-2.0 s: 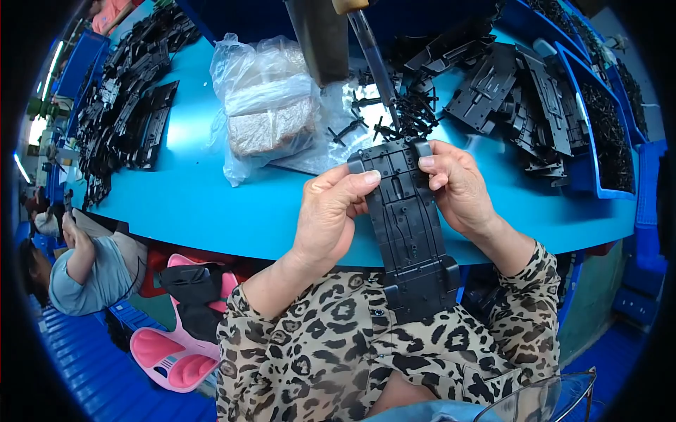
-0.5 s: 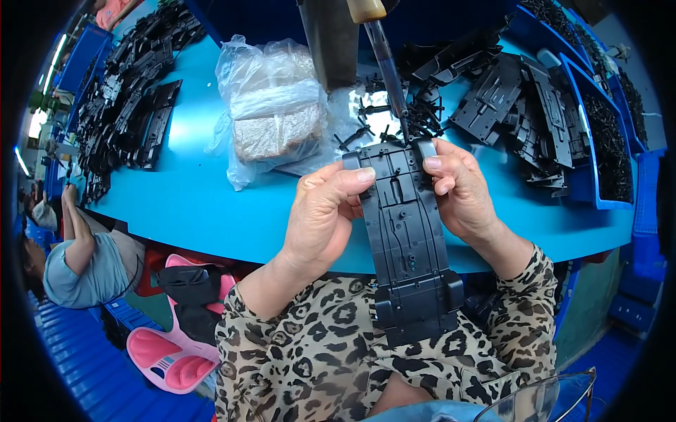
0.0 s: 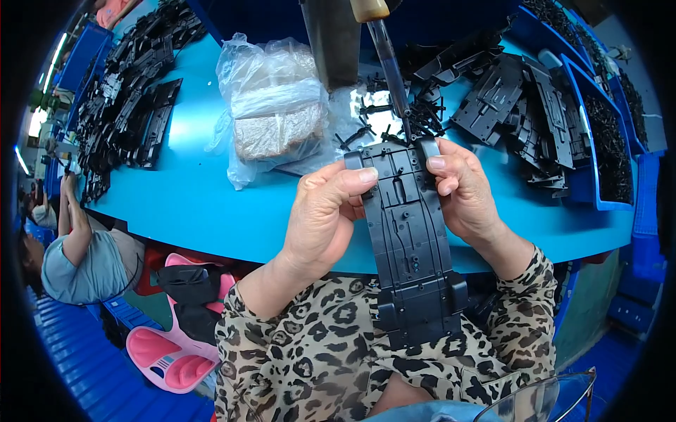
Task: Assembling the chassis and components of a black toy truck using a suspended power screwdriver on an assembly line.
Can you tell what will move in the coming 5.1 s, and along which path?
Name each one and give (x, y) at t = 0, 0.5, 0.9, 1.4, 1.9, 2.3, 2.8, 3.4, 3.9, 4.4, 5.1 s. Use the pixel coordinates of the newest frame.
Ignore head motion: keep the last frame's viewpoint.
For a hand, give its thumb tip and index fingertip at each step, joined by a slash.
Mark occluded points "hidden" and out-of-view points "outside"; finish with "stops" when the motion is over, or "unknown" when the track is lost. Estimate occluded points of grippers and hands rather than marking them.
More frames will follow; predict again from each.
black toy truck chassis: (409, 236) (409, 238) (410, 238) (411, 237) (407, 232) (399, 226) (394, 222) (393, 215) (391, 211) stops
right hand: (435, 158)/(424, 157) (437, 159)/(423, 158) (436, 160)/(422, 157) (435, 161)/(419, 154) (435, 168)/(417, 152) (432, 168)/(414, 153) (431, 153)/(420, 156) (429, 132)/(430, 143) (429, 125)/(433, 141) (434, 122)/(441, 143) (433, 121)/(437, 142)

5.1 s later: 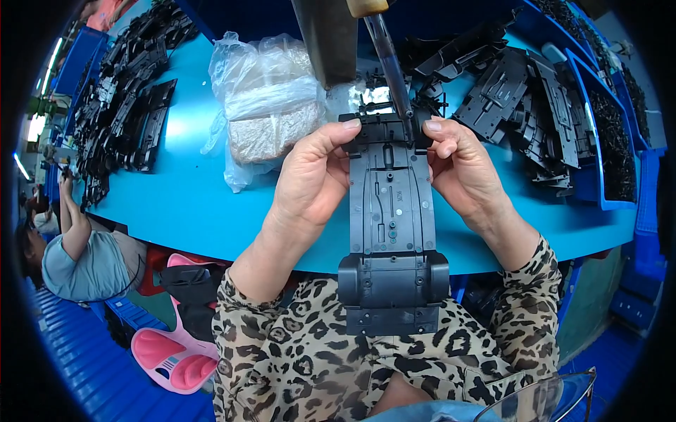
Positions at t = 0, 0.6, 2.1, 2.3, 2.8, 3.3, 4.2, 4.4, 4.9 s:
black toy truck chassis: (391, 213) (393, 212) (396, 211) (399, 213) (400, 214) (399, 207) (438, 227) (439, 228) (444, 228)
left hand: (349, 124)/(364, 123) (350, 122)/(364, 123) (354, 119)/(369, 127) (355, 121)/(370, 128) (356, 124)/(373, 130) (357, 127)/(370, 138) (390, 167)/(405, 169) (391, 166)/(410, 166) (397, 163)/(416, 163)
right hand: (436, 120)/(440, 142) (438, 119)/(441, 139) (440, 119)/(443, 135) (441, 119)/(443, 133) (441, 121)/(436, 129) (436, 125)/(424, 121) (460, 150)/(453, 151) (466, 150)/(456, 151) (475, 152)/(457, 147)

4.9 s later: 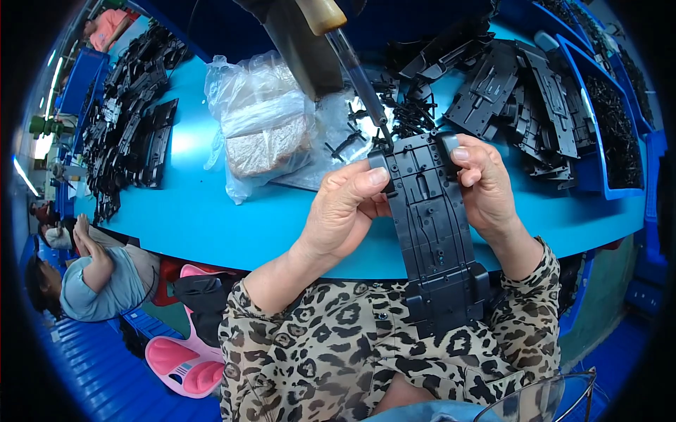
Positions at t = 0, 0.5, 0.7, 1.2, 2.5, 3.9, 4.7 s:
left hand: (380, 169)/(402, 167) (381, 170)/(405, 169) (381, 169)/(404, 168) (380, 168)/(407, 167) (378, 168)/(405, 172) (368, 170)/(397, 176) (361, 149)/(388, 154)
right hand: (460, 152)/(442, 148) (464, 151)/(444, 147) (465, 150)/(445, 148) (463, 149)/(447, 151) (464, 150)/(451, 158) (458, 150)/(440, 148) (454, 140)/(457, 152)

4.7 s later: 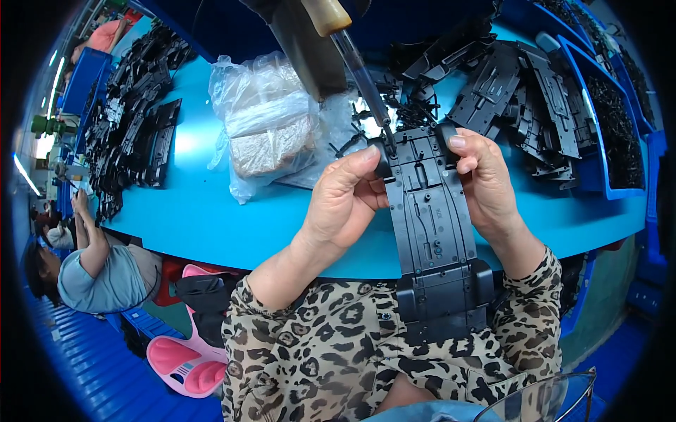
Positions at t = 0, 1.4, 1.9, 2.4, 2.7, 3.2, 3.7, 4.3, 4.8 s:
black toy truck chassis: (433, 225) (444, 210) stops
left hand: (365, 149)/(392, 154) (358, 127)/(388, 132) (361, 127)/(389, 132) stops
right hand: (457, 140)/(460, 152) (446, 116)/(457, 134) (449, 116)/(458, 131) stops

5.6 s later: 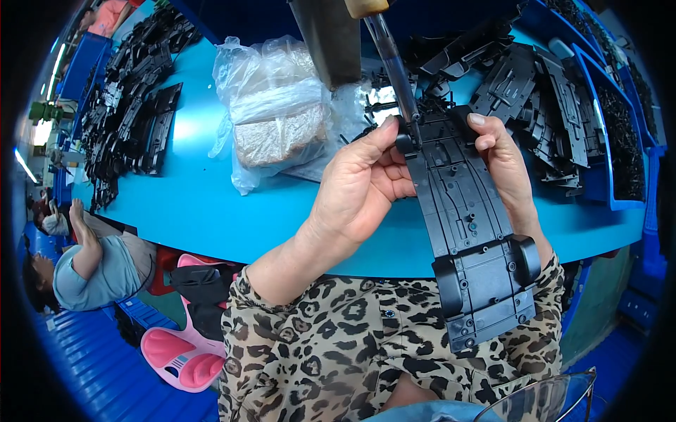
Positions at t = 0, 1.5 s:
black toy truck chassis: (463, 218) (402, 243)
left hand: (381, 120)/(413, 126) (338, 186)/(355, 187)
right hand: (475, 117)/(480, 140) (421, 147)/(403, 158)

